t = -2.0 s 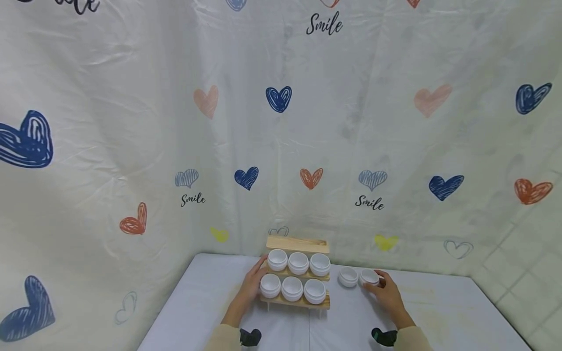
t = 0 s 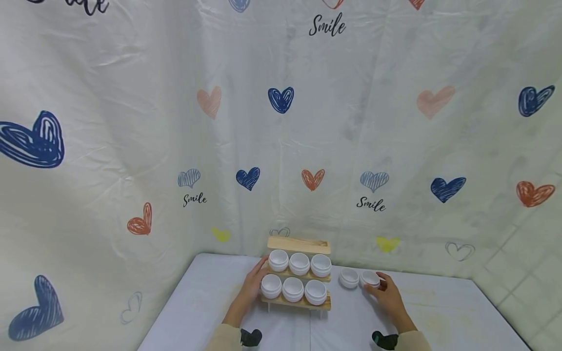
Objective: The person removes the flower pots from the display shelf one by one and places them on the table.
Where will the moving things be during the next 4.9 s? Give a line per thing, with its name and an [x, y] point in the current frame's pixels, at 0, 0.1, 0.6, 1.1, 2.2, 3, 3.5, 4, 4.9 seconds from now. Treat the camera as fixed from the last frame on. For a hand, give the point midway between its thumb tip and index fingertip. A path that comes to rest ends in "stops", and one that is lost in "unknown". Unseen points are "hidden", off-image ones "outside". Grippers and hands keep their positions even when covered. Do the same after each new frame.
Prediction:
right hand: [380, 280] [380, 280] [389, 283] [383, 276] [343, 264] [333, 263] stops

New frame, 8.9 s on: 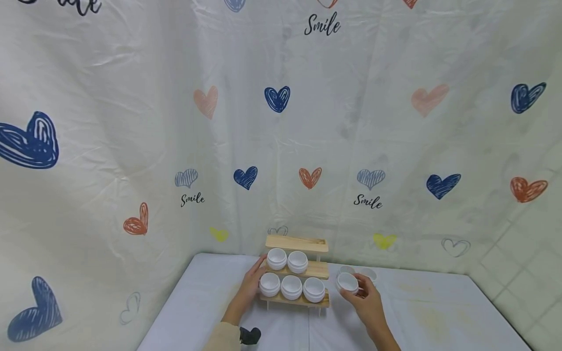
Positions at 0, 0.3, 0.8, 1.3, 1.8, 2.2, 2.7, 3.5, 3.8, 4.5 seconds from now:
small white ceramic flower pot: [347, 283] [349, 286] [353, 290] stops
right hand: [354, 283] [357, 286] [360, 289] stops

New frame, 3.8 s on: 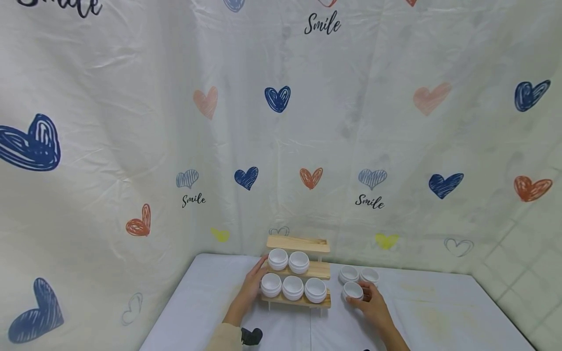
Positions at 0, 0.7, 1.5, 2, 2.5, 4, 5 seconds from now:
right hand: [360, 293] [360, 292] [360, 292] [360, 292] [360, 292] [316, 263] [306, 263]

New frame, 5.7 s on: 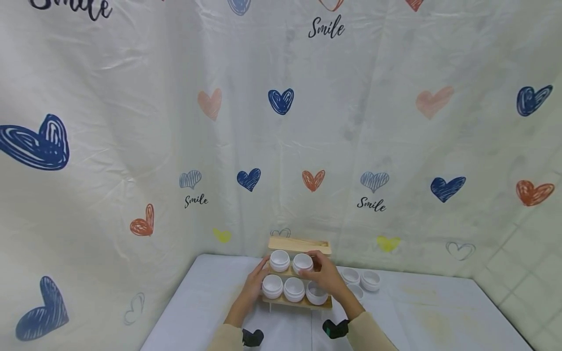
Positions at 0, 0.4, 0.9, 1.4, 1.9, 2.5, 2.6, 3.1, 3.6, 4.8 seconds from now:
small white ceramic flower pot: [302, 264] [304, 265] [307, 265] [311, 266] [313, 267] [315, 267] [316, 268] [317, 267] [322, 267] [335, 276]
right hand: [309, 265] [310, 265] [313, 265] [317, 266] [320, 266] [321, 268] [322, 268] [323, 266] [329, 267] [342, 275]

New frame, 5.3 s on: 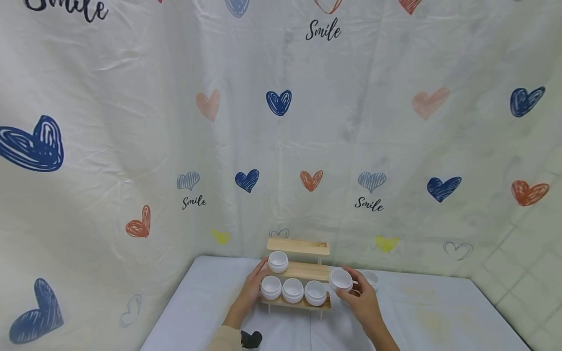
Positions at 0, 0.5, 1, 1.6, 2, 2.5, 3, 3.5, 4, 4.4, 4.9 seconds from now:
small white ceramic flower pot: [341, 281] [349, 286] [355, 294] [362, 297] [364, 298] [366, 298] [368, 299] [370, 298] [373, 299] [375, 299] [378, 298]
right hand: [347, 279] [355, 286] [363, 292] [369, 297] [371, 299] [372, 299] [374, 298] [377, 298] [381, 298] [383, 299] [385, 298]

